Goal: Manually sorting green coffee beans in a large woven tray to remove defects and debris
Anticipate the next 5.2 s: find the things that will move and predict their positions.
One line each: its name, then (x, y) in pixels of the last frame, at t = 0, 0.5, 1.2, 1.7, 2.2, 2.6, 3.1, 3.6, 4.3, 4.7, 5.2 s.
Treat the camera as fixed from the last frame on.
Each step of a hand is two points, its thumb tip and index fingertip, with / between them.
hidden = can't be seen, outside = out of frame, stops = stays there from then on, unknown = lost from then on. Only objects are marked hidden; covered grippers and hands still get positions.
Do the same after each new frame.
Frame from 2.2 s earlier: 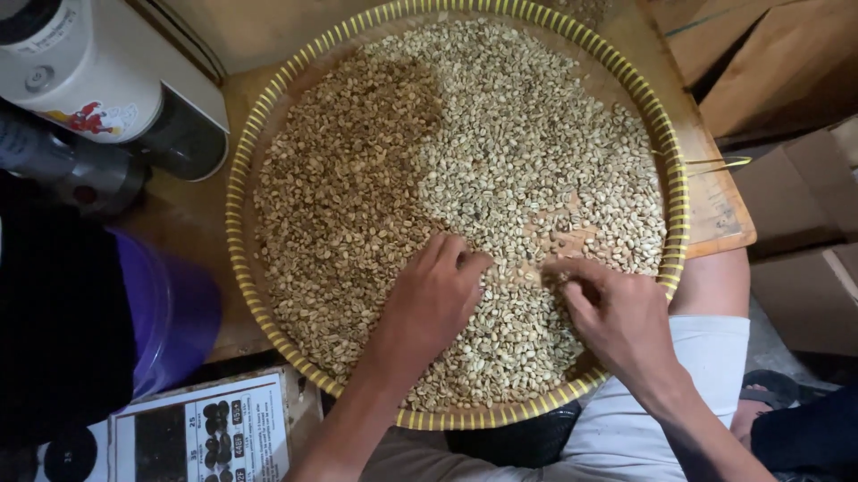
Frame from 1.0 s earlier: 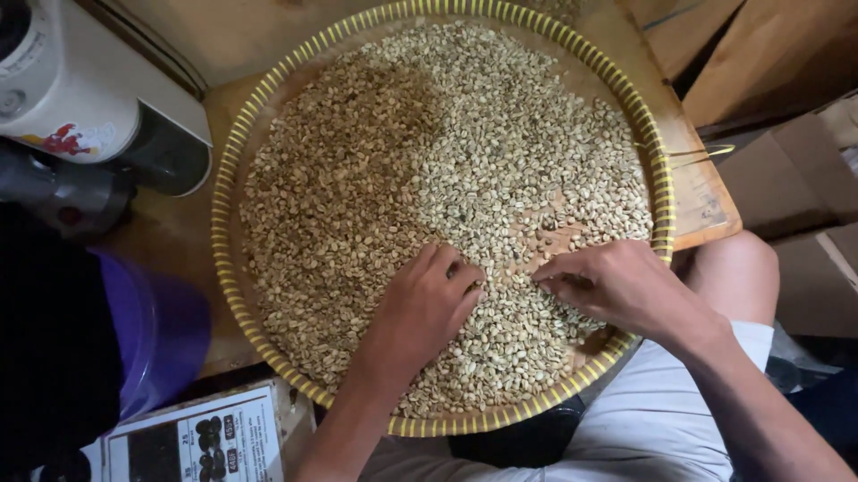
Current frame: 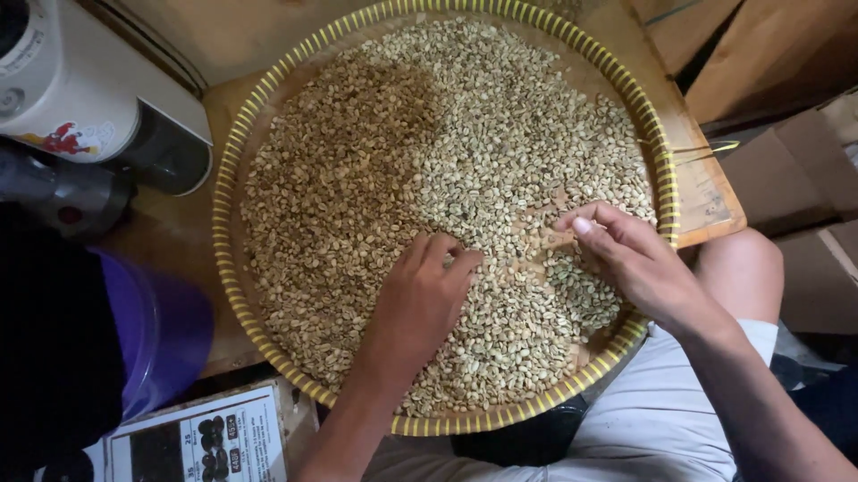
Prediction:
left hand: (465, 276)/(475, 256) (452, 280)/(479, 252) (467, 294)/(486, 296) (461, 287)/(478, 284) (466, 292)/(489, 290) (468, 291)/(495, 289) (467, 285)/(503, 281) (455, 278)/(487, 258) (434, 267)/(455, 242) (441, 269)/(462, 239) (432, 249)/(456, 220)
right hand: (581, 228)/(562, 234) (550, 335)/(513, 312) (537, 294)/(528, 282) (543, 288)/(526, 266) (553, 296)/(534, 290) (541, 300)/(530, 288) (577, 261)/(562, 262) (540, 269)/(546, 285) (525, 259)/(526, 271) (584, 226)/(587, 249) (552, 289)/(527, 271)

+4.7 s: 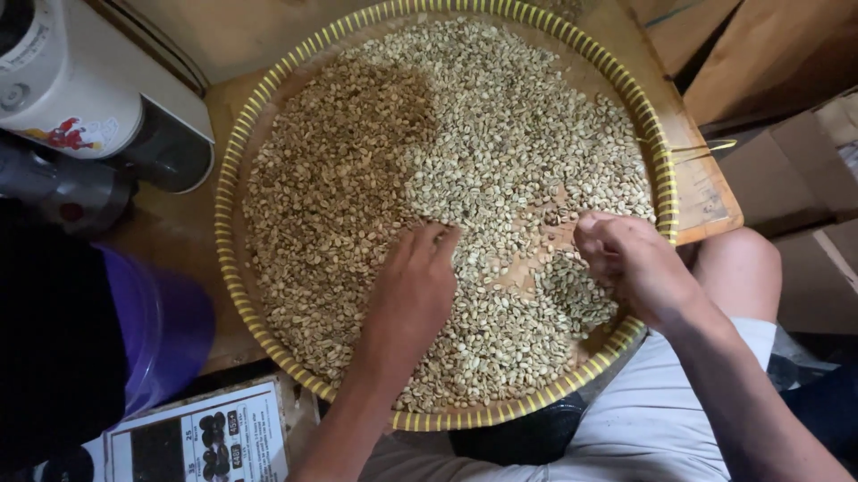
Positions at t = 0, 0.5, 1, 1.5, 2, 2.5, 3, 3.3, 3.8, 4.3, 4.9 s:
left hand: (443, 266)/(464, 236) (434, 246)/(458, 217) (459, 271)/(461, 251) (450, 270)/(464, 254) (454, 274)/(472, 272) (455, 271)/(478, 256) (448, 264)/(475, 246) (452, 269)/(475, 266) (447, 271)/(473, 242) (444, 274)/(462, 245) (391, 235)/(331, 195)
right hand: (585, 222)/(588, 246) (553, 285)/(528, 268) (538, 294)/(510, 272) (542, 279)/(516, 239) (577, 272)/(552, 240) (568, 275)/(536, 226) (545, 265)/(513, 230) (560, 267)/(533, 235) (551, 251)/(535, 241) (517, 240)/(515, 230) (524, 239)/(518, 232)

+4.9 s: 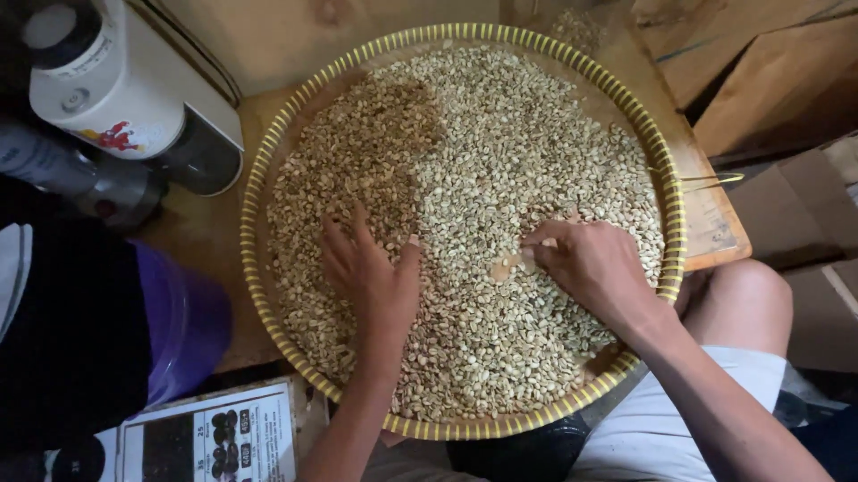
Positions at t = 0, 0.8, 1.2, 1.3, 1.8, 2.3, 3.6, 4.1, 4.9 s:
left hand: (410, 243)/(356, 202) (472, 288)/(486, 250) (454, 276)/(470, 251) (464, 286)/(482, 278) (443, 268)/(457, 253) (461, 283)/(456, 266) (472, 288)/(473, 277) (466, 283)/(473, 274) (467, 282)/(473, 276)
right hand: (536, 254)/(531, 247) (527, 255)/(512, 242) (531, 266)/(509, 243) (528, 271)/(503, 245) (506, 292)/(508, 297) (506, 306)/(498, 296) (510, 313)/(503, 299) (510, 306)/(507, 292) (513, 308)/(511, 292)

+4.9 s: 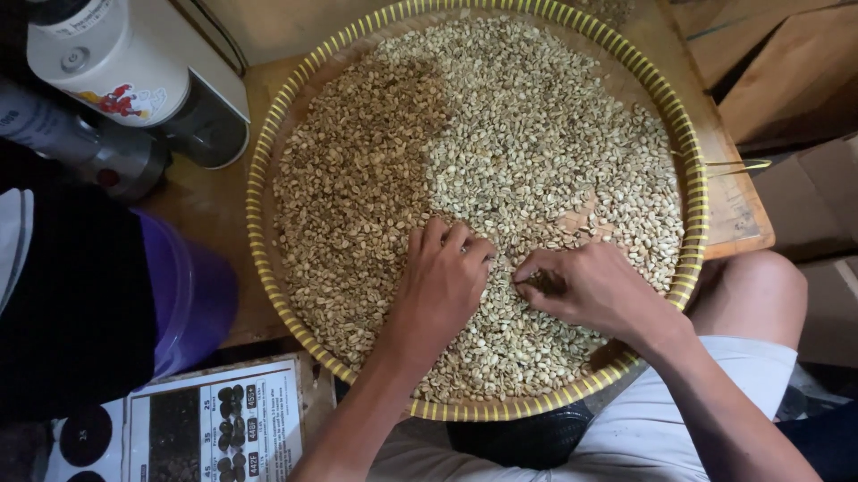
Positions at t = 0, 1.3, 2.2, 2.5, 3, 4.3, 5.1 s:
left hand: (481, 264)/(488, 258) (471, 255)/(486, 252) (479, 278)/(487, 277) (476, 272)/(490, 265) (483, 260)/(492, 247) (453, 246)/(463, 236) (444, 248)/(463, 236)
right hand: (528, 292)/(526, 276) (563, 245)/(541, 230) (555, 260)/(540, 254) (553, 261)/(540, 255) (568, 240)/(544, 226) (547, 266)/(534, 258) (539, 285)/(524, 286)

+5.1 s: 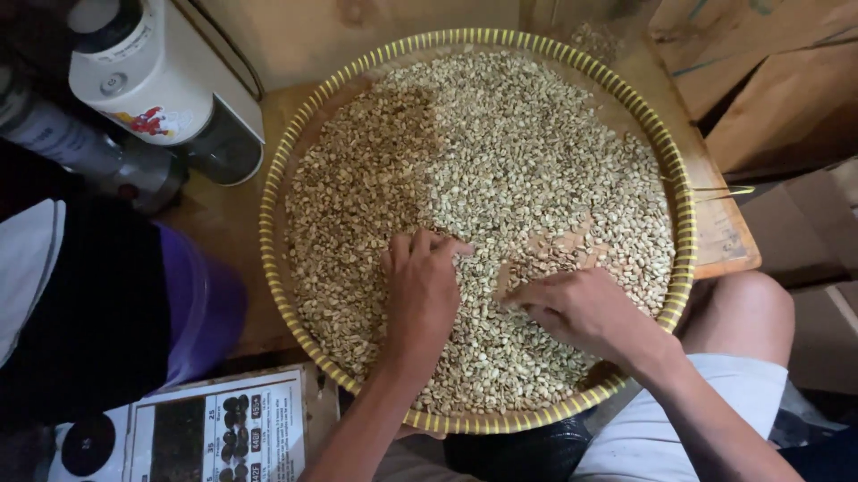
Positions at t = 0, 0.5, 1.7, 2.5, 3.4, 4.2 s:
left hand: (447, 267)/(466, 256) (459, 271)/(471, 258) (463, 273)/(485, 264) (455, 273)/(472, 242) (458, 276)/(473, 245) (473, 277)/(493, 278)
right hand: (538, 303)/(524, 304) (530, 305)/(517, 306) (578, 240)/(576, 269) (550, 260)/(526, 240) (560, 259)/(534, 248) (543, 261)/(520, 223)

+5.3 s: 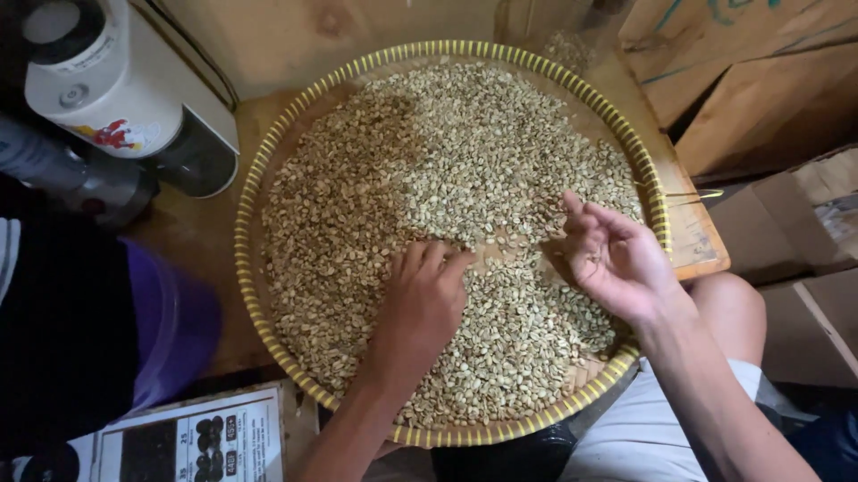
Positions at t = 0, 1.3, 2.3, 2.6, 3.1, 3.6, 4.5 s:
small handful of defective coffee beans: (594, 257) (710, 28) hidden hidden hidden hidden hidden
left hand: (450, 282)/(468, 263) (459, 283)/(474, 262) (436, 278)/(442, 242) (408, 255)/(418, 224) (398, 249)/(403, 211) (405, 251)/(415, 219) (424, 274)/(439, 264)
right hand: (596, 207)/(570, 192) outside (549, 36)/(540, 45) (451, 285)/(427, 209) (537, 266)/(523, 255) (500, 286)/(494, 266) (471, 275)/(469, 266)

